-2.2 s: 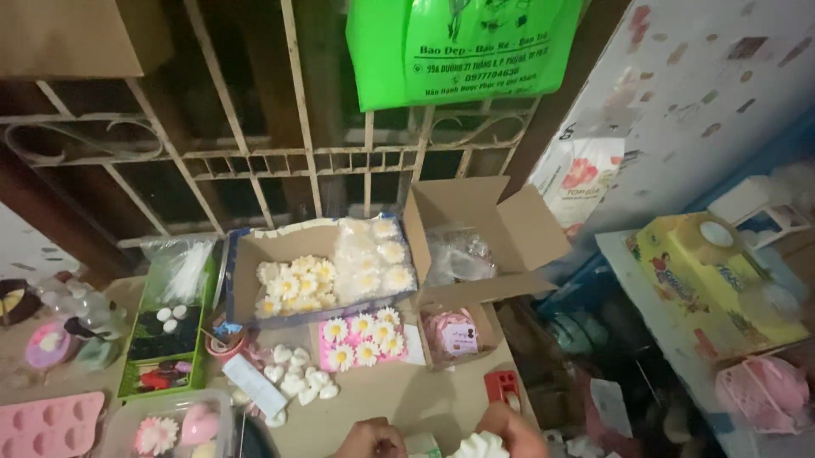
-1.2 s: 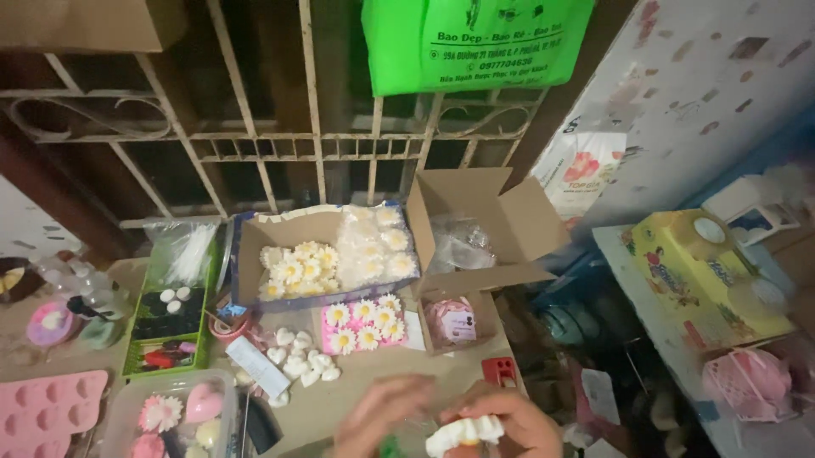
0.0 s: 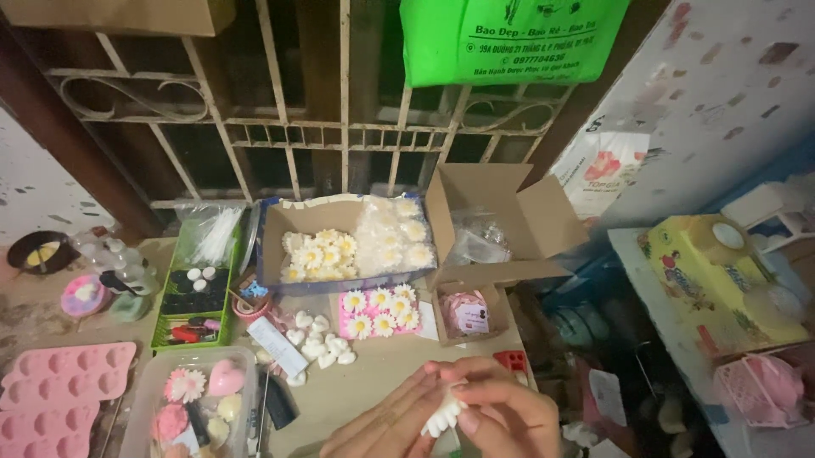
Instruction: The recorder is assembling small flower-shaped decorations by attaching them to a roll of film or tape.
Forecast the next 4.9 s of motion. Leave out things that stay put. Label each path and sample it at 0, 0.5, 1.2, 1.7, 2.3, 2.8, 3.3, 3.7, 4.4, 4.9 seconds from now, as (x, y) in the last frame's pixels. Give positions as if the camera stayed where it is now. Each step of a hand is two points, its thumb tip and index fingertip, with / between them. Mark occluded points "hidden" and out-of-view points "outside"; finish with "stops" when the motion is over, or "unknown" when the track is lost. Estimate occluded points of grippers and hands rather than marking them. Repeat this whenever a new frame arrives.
white daisy decoration with yellow center: (444, 412) (446, 409) (433, 394) (430, 404) (431, 402) (432, 403) (432, 406) (433, 398) (426, 355) (465, 359)
left hand: (425, 422)/(435, 383) (421, 420)/(432, 383) (426, 407)/(424, 378) (418, 403)/(428, 377) (421, 401)/(425, 377) (419, 401)/(424, 379) (417, 404)/(426, 379) (415, 394)/(426, 371) (401, 353)/(412, 342) (448, 355)/(454, 350)
right hand: (466, 412)/(457, 397) (469, 413)/(461, 396) (555, 302)/(559, 305) (454, 416)/(436, 395) (456, 407)/(433, 389) (460, 404)/(439, 389) (460, 405)/(441, 394) (456, 391)/(444, 377) unknown

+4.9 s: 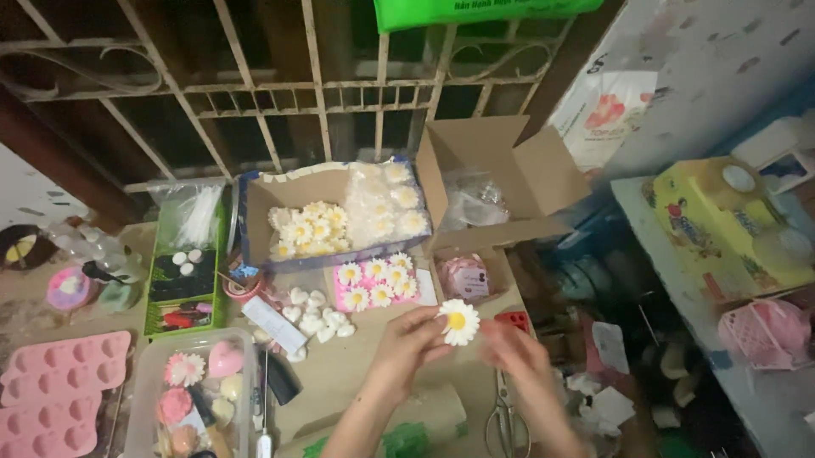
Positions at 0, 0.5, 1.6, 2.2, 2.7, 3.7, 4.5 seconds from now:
white daisy decoration with yellow center: (457, 322) (483, 332) (405, 356) stops
roll of cling film with green print: (382, 430) (378, 428) (382, 397) (374, 402) stops
silver metal scissors: (504, 412) (504, 412) (504, 412) (504, 412) (504, 412) (515, 412) (463, 386)
left hand: (440, 320)/(446, 314) (416, 379)/(413, 379) (416, 331)/(415, 330) (405, 347)/(409, 349) stops
right hand: (500, 340)/(492, 335) (491, 334)/(482, 330) (423, 335)/(404, 344) (407, 376)/(416, 333) (405, 370)/(404, 360) (513, 444)/(527, 424) (489, 401)/(489, 368)

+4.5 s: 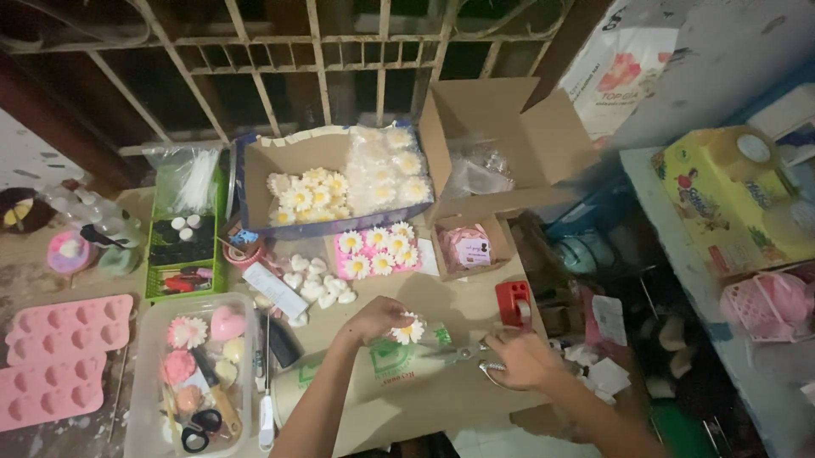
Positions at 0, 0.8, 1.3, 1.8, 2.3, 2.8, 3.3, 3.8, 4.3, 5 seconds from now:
white daisy decoration with yellow center: (407, 328) (407, 322) (415, 277) (428, 263) (429, 277) (444, 303) (438, 365) (427, 383) (391, 275) (389, 272)
silver metal scissors: (466, 354) (417, 361) (458, 359) (488, 358) (490, 371) (494, 406) (494, 406) (494, 406) hidden hidden
left hand: (412, 321)/(409, 319) (410, 312)/(409, 309) (409, 265)/(417, 262) (418, 249)/(426, 252) (421, 263)/(429, 265) (433, 289)/(452, 289) (436, 341)/(449, 309) (418, 361)/(434, 355) (400, 288)/(388, 269) (400, 283)/(384, 269)
right hand: (490, 372)/(491, 339) (426, 391)/(439, 362) unknown

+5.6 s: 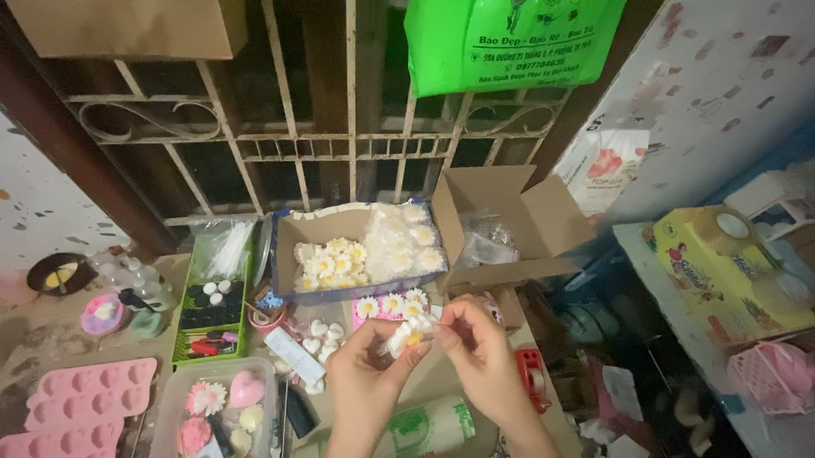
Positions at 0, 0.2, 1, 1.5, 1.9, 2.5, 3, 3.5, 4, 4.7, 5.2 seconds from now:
white daisy decoration with yellow center: (413, 336) (416, 338) (419, 352) (420, 354) (413, 341) (427, 341) (422, 344) (422, 352) (430, 369) (414, 370) (419, 373)
left hand: (422, 345)/(405, 336) (423, 351)/(409, 338) (418, 356)/(415, 340) (425, 359)/(432, 331) (409, 345)/(403, 323) (421, 344)/(412, 327) (414, 341)/(410, 324) (407, 345)/(410, 330) (418, 358)/(434, 346) (417, 375)/(416, 347) (420, 385)/(421, 354)
right hand: (436, 329)/(442, 329) (455, 323)/(455, 321) (419, 347)/(424, 333) (427, 358)/(413, 350) (454, 353)/(441, 341) (471, 333)/(474, 333) (455, 344)/(463, 353) (451, 365)/(461, 369) (441, 367)/(454, 362) (464, 358)/(467, 347) (452, 369)/(458, 359)

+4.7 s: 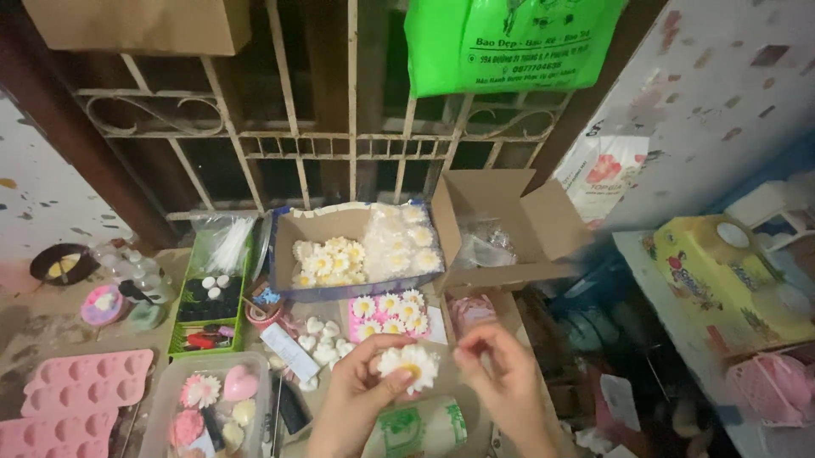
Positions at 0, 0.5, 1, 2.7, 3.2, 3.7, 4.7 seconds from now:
white daisy decoration with yellow center: hidden hidden hidden hidden hidden (335, 235) (394, 315)
left hand: (411, 374)/(412, 346) (414, 383)/(416, 353) (419, 388)/(420, 372) (354, 257)/(349, 251) (310, 261)/(309, 245) (322, 231)/(327, 221) (407, 327)/(393, 299)
right hand: (459, 357)/(462, 347) (446, 368)/(453, 358) (430, 357)/(432, 358) unknown

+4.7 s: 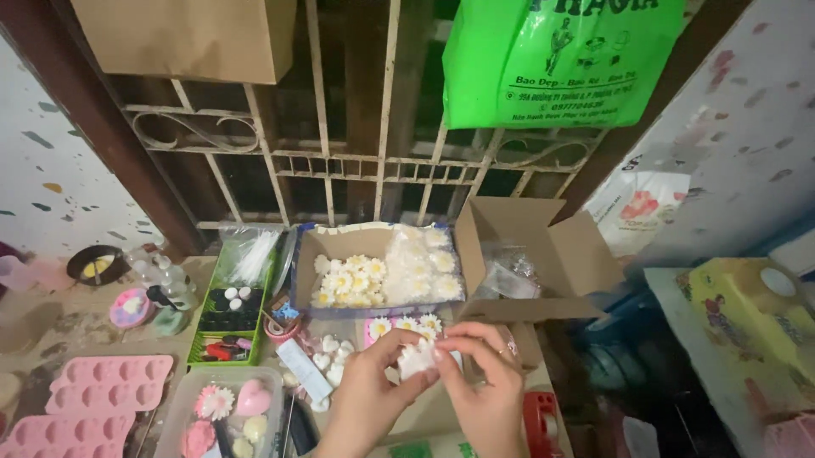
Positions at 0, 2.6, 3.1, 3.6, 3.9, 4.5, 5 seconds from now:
left hand: (431, 374)/(418, 341) (273, 306)/(267, 316) outside/(326, 456) (385, 446)/(382, 441) (377, 419)/(373, 414) (390, 425)/(391, 418) (401, 422)/(406, 416)
right hand: (440, 356)/(445, 344) (497, 449)/(503, 454) (472, 446)/(462, 453) (464, 421)/(460, 428) (460, 434)/(453, 432) (462, 434)/(455, 435) (462, 445)/(455, 452)

